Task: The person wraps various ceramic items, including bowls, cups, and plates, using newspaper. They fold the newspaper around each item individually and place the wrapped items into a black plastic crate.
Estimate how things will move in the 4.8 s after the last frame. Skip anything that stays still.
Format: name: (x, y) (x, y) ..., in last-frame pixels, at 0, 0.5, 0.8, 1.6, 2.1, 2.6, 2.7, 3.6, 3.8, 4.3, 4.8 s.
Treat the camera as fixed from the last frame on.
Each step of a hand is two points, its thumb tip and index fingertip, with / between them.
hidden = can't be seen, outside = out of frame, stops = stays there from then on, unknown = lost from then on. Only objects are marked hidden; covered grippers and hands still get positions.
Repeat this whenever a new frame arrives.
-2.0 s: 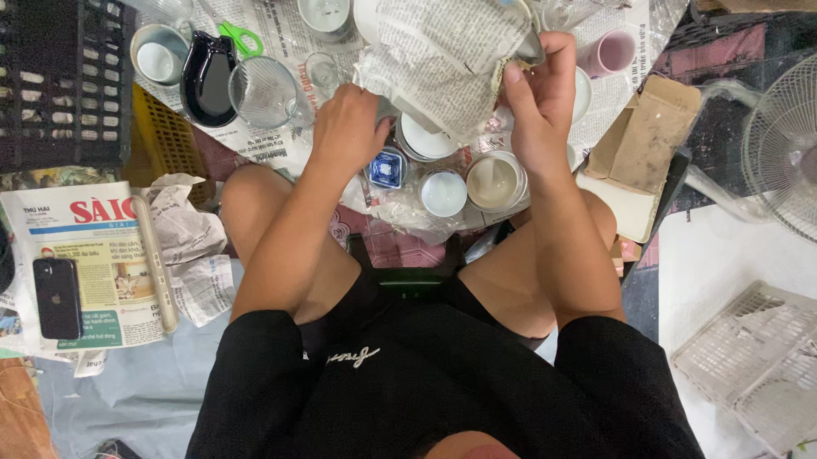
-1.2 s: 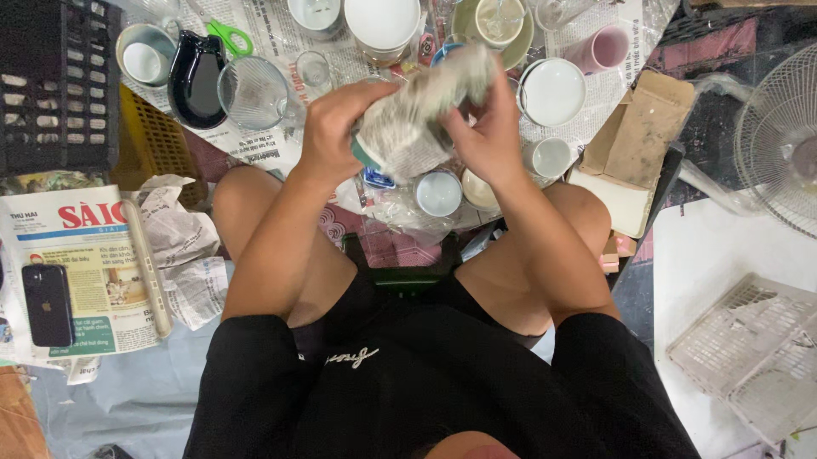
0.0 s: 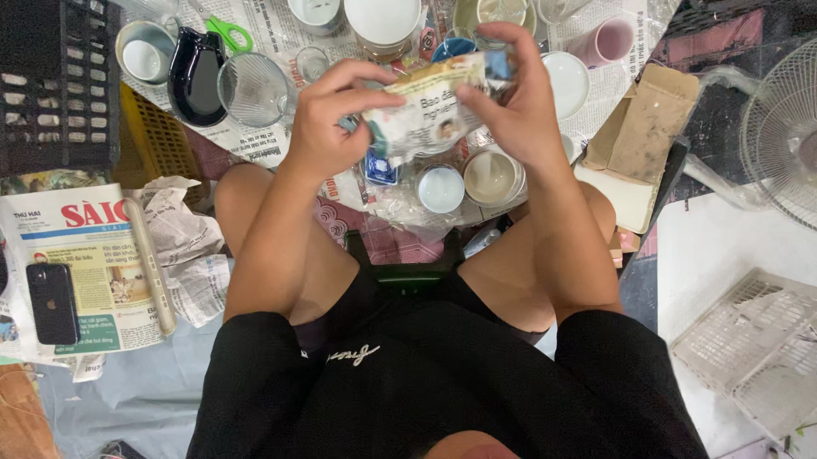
newspaper sheet with portrait and yellow patch: (428, 108) (431, 139) (431, 145) (423, 108) (411, 116) (420, 94) (420, 92) (428, 105) (429, 115) (427, 106) (432, 111)
left hand: (370, 113)/(403, 94) (421, 130)/(419, 120) (426, 144)/(420, 139) (399, 102)/(400, 82) (379, 108)/(398, 109) (403, 99)/(398, 66) (400, 104)/(395, 66) (375, 113)/(397, 116) (377, 116)/(400, 124) (391, 134)/(401, 96) (416, 123)/(421, 106)
right hand: (460, 90)/(484, 30) (448, 102)/(460, 77) (446, 102)/(459, 87) (445, 99)/(442, 72) (445, 110)/(445, 103) (432, 116)/(458, 76) (437, 97)/(474, 53) (510, 66)/(442, 91) (460, 90)/(437, 92) (450, 102)/(448, 85) (431, 109)/(439, 77)

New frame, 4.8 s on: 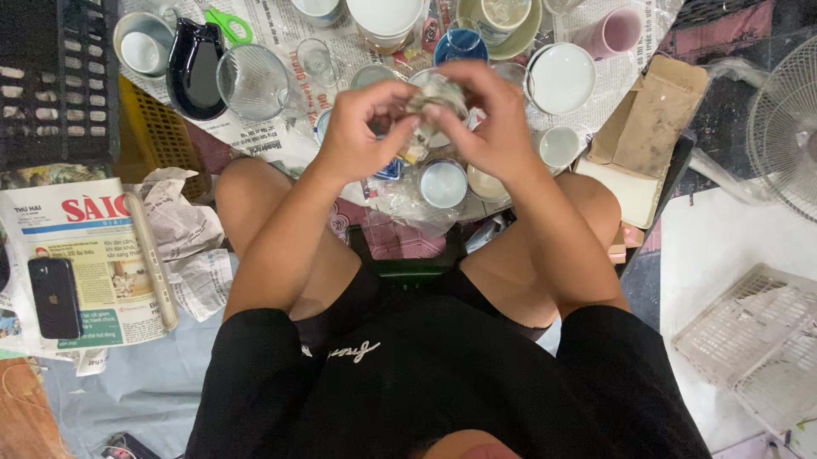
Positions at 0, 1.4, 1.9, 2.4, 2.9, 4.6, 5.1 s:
newspaper sheet with portrait and yellow patch: (431, 108) (402, 100) (10, 114) hidden hidden hidden hidden
left hand: (415, 121)/(421, 103) (389, 90)/(393, 79) outside unknown
right hand: (431, 107)/(439, 73) (412, 100)/(412, 86) (352, 263)/(319, 238) (302, 289)/(266, 260) (304, 267)/(270, 235) unknown

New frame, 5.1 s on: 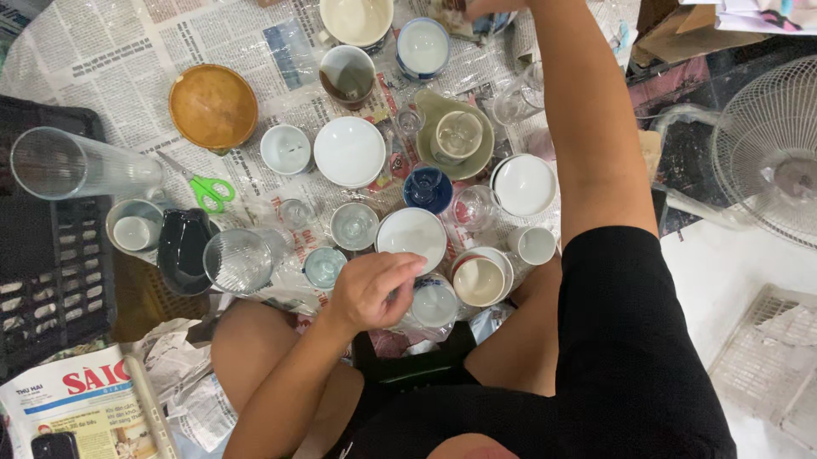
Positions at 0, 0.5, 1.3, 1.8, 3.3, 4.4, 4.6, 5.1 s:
newspaper sheet with red and blue masthead: (455, 54) (460, 115) (389, 275) (450, 271) (443, 200) (441, 320) (428, 352) (411, 327)
scalloped bowl with blue rim: hidden hidden (350, 281) (368, 238) hidden (216, 158) stops
left hand: (408, 272)/(413, 260) (400, 282)/(422, 220) (363, 271)/(383, 254) (353, 261)/(342, 232) unknown

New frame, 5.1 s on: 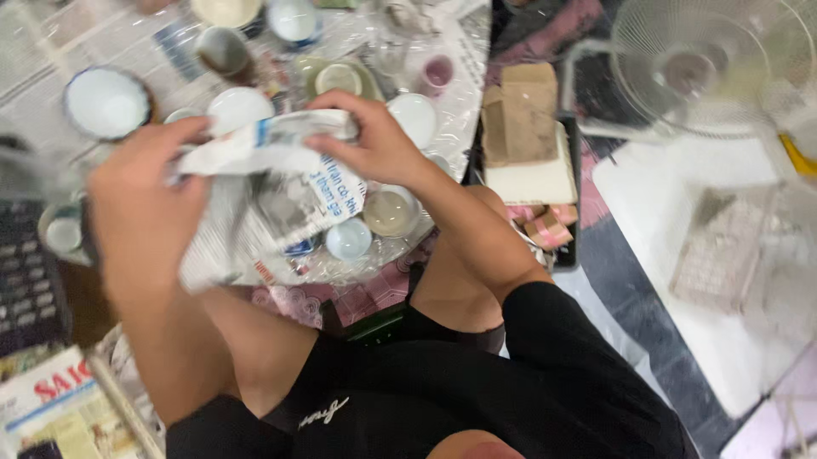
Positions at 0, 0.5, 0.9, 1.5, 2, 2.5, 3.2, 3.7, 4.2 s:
newspaper sheet with red and blue masthead: (268, 191) (244, 214) (227, 128) (272, 124) (293, 166) (305, 211) (315, 180) (281, 150) (286, 153)
left hand: (199, 164)/(198, 129) (157, 181)/(143, 164) (181, 168)/(121, 133) (169, 157)/(154, 140) (148, 208)/(165, 202) (265, 200)/(252, 166) (298, 172)/(283, 174) (261, 150)/(252, 153) (274, 160)/(271, 145)
right hand: (309, 147)/(302, 119) (336, 197)/(308, 151) (368, 105)/(352, 99) (373, 91)/(362, 69) (388, 89)/(385, 106) (369, 142)/(349, 161) (350, 106)/(354, 105) (316, 190)/(297, 117) (319, 136)/(308, 126)

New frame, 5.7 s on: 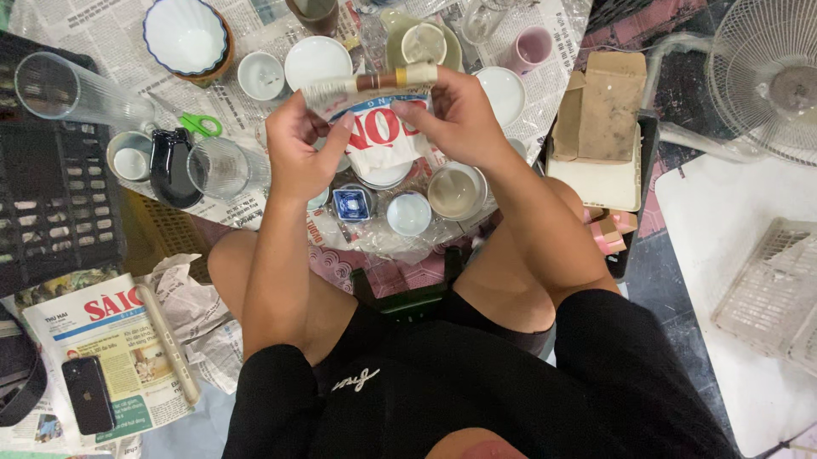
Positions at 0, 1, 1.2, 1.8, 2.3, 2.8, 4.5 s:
newspaper sheet with red and blue masthead: (377, 117) (383, 115) (382, 138) (358, 116) (362, 120) (342, 150) hidden
left hand: (351, 115)/(349, 95) (355, 113)/(355, 95) (366, 125)/(363, 107) (330, 119)/(330, 118) (333, 131)/(356, 121) (314, 141)/(313, 124) (32, 151)/outside
right hand: (403, 115)/(392, 86) (408, 86)/(411, 73) (396, 107)/(395, 85) (388, 131)/(374, 103) (386, 114)/(365, 106) (353, 140)/(339, 122) (382, 249)/(359, 234)

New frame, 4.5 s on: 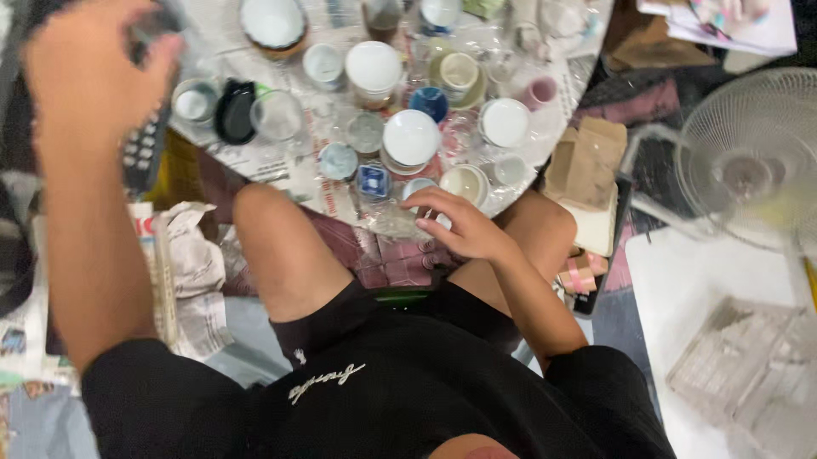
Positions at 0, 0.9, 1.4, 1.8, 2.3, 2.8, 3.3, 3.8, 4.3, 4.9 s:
green printed newspaper sheet: (484, 8) hidden hidden hidden (449, 146) (450, 227) (408, 262) (471, 240) (491, 238) (434, 269)
small white plate with red and blue design: hidden hidden hidden hidden hidden hidden hidden (404, 256) (400, 147) (414, 137)
left hand: (170, 61)/(158, 26) (389, 133)/(383, 96) (375, 140)/(371, 109) (389, 129)/(387, 99) (408, 131)/(404, 114) (402, 206)/(379, 202) (380, 269)/(371, 266) (379, 259)/(372, 258) (373, 156)/(374, 165) (388, 129)/(380, 150)

